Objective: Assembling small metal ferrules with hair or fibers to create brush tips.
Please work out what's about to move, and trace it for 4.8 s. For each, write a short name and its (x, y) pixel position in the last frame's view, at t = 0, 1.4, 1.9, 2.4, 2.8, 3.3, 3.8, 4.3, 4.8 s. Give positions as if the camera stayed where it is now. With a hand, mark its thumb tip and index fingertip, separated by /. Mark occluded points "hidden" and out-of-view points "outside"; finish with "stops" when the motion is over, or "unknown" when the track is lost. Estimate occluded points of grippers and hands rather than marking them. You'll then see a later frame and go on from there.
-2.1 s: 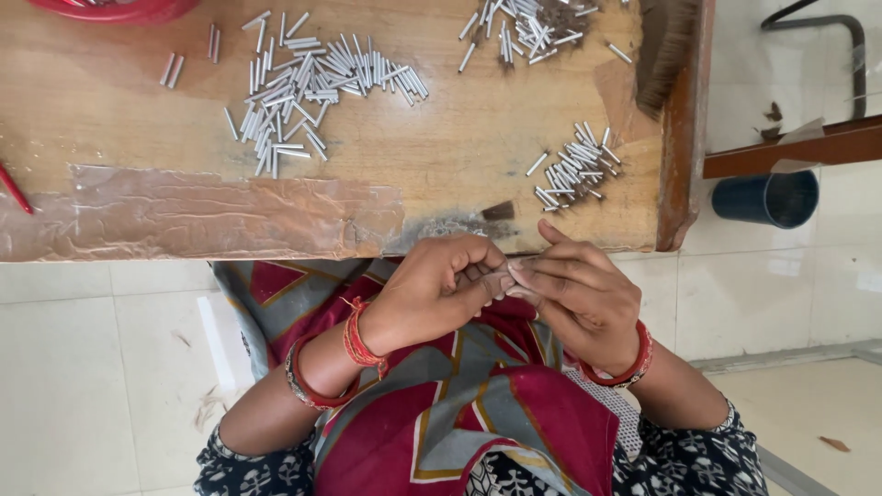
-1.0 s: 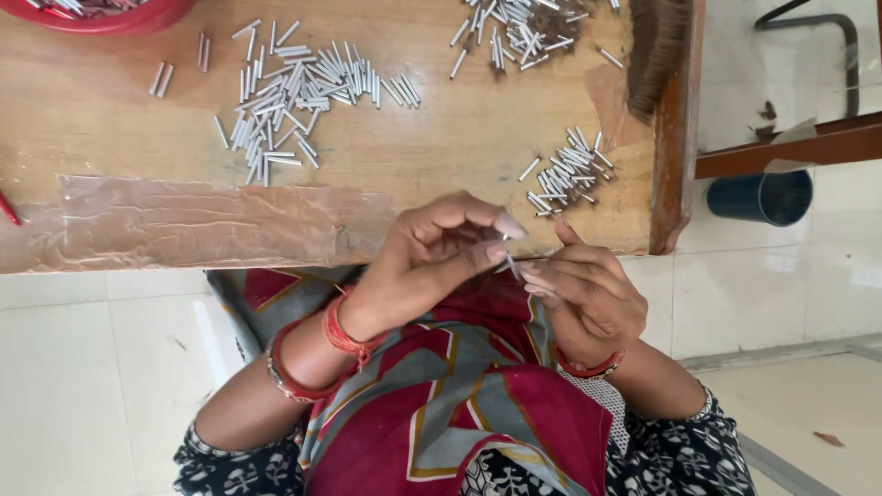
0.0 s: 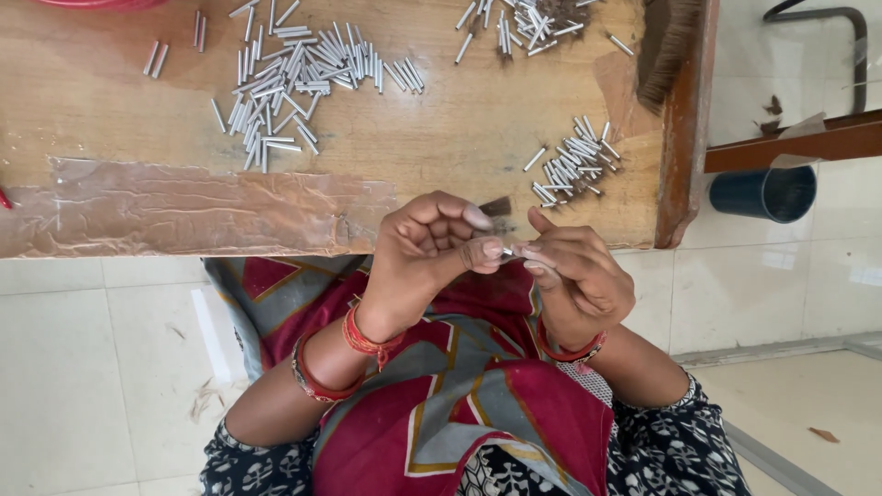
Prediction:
small tuft of brown hair: (496, 207) (496, 207) (496, 207) (496, 207) (496, 207) (486, 240) (489, 260) (494, 265) (501, 260)
left hand: (485, 242)/(479, 224) (490, 243)/(478, 235) (494, 253)/(485, 239) (501, 257)/(493, 249) (500, 184)/(505, 166) (446, 211)/(438, 199) (480, 273)/(477, 257) (495, 280)/(494, 278) (432, 216)/(448, 201)
right hand: (529, 258)/(530, 248) (523, 259)/(516, 240) (528, 272)/(520, 250) (535, 268)/(524, 249) (527, 233)/(520, 207) (509, 253)/(499, 240) (512, 269)/(505, 263) (515, 287)/(505, 266) (532, 271)/(521, 257)

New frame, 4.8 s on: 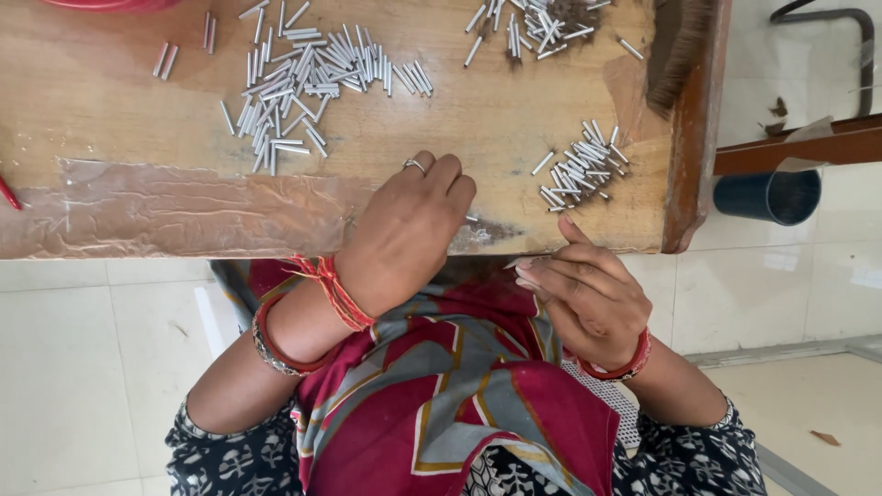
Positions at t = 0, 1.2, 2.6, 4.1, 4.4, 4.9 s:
long bundle of brown hair: (668, 62) (668, 62) (668, 62) (668, 62) (668, 62) (667, 96)
small silver metal ferrule: hidden (419, 92) (525, 279) (527, 261) hidden hidden
left hand: (438, 219)/(455, 204) (407, 69)/(409, 71) (497, 257)/(490, 244) (507, 262)/(503, 250) (535, 228)/(542, 195) (571, 205)/(581, 183)
right hand: (538, 276)/(527, 262) (551, 274)/(549, 262) (523, 269)/(521, 254) (544, 277)/(540, 259) (595, 225)/(609, 194) (653, 180)/(723, 76)

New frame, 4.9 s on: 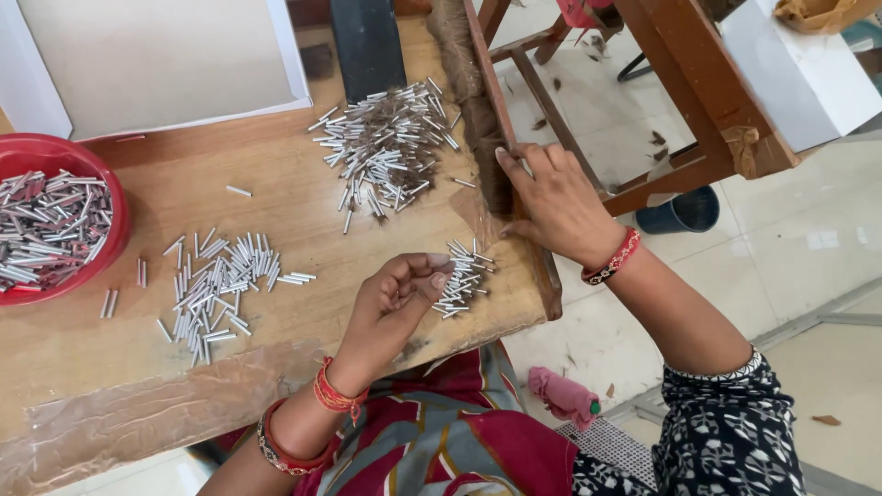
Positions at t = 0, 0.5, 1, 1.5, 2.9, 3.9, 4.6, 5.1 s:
long bundle of brown hair: (492, 172) (489, 175) (487, 179) (497, 224) (498, 224) (495, 220) (389, 280) (393, 278)
left hand: (438, 283)/(443, 262) (439, 281)/(445, 264) (443, 283)/(450, 264) (439, 281)/(447, 265) (483, 219)/(494, 237) (373, 280)/(381, 258) (387, 320)/(380, 320) (375, 312)/(361, 305)
right hand: (507, 235)/(502, 152) (504, 220)/(491, 157) (503, 227)/(489, 171) (508, 257)/(485, 184) (509, 243)/(489, 210) (494, 239)/(482, 220) (394, 297)/(388, 257) (390, 247)/(427, 258)

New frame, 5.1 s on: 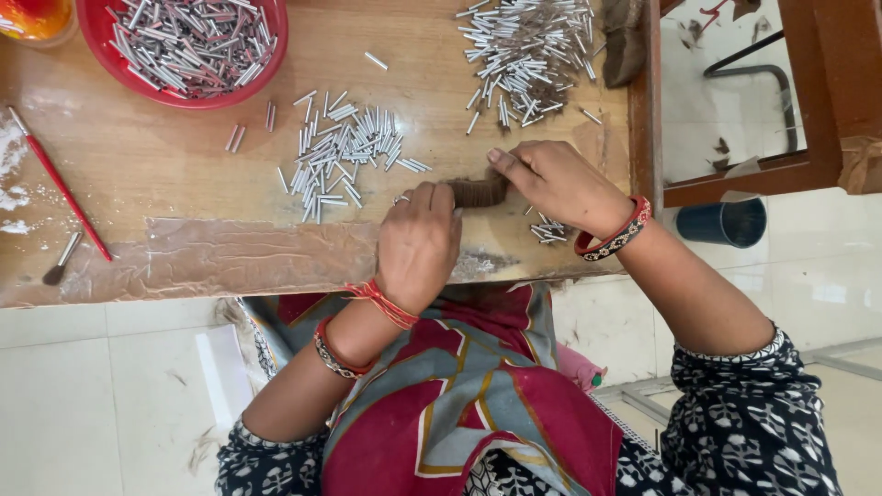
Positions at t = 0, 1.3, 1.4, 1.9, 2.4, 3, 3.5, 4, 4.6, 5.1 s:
long bundle of brown hair: (477, 192) (482, 216) (484, 215) (488, 213) (488, 212) (483, 212) (483, 206) (472, 194) (467, 196) (475, 204)
left hand: (456, 218)/(446, 206) (452, 218)/(446, 169) (463, 223)/(455, 171) (463, 262)/(461, 194) (467, 264)/(467, 197) (480, 250)/(484, 217) (474, 243)/(480, 225) (469, 237)/(451, 177) (457, 252)/(445, 190) (460, 232)/(443, 174)
right hand: (494, 156)/(517, 183) (545, 228)/(527, 164) (541, 235)/(521, 170) (514, 276)/(503, 194) (501, 255)/(491, 211) (500, 253)/(495, 227) (507, 254)/(501, 221) (513, 291)/(504, 252) (552, 273)/(521, 186) (542, 253)/(516, 172)

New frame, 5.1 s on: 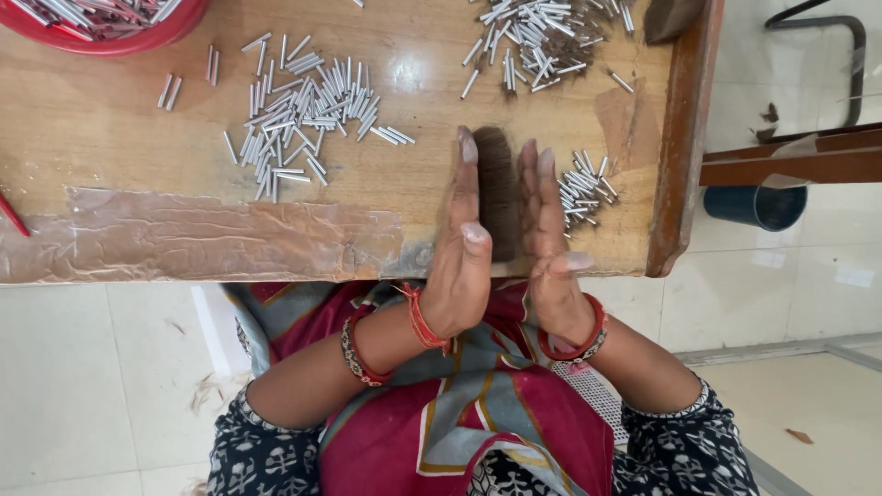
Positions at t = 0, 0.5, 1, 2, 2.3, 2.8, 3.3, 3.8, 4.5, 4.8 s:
long bundle of brown hair: (498, 194) (495, 186) (499, 175) (488, 159) (488, 159) (493, 170) (504, 176) (491, 165) (495, 162) (495, 155)
left hand: (477, 227)/(463, 149) (486, 264)/(497, 205) (494, 243)/(498, 208) (480, 230)/(467, 179) (452, 235)/(463, 184) (470, 269)/(460, 171) (485, 229)/(470, 135) (455, 291)/(458, 191) (492, 257)/(497, 205) (494, 245)/(494, 216)
right hand: (571, 262)/(550, 151) (509, 260)/(506, 221) (517, 244)/(514, 223) (517, 268)/(516, 244) (498, 263)/(501, 201) (576, 279)/(552, 161) (588, 251)/(558, 137) (605, 313)/(568, 185) (511, 248)/(509, 222) (508, 240)/(509, 225)

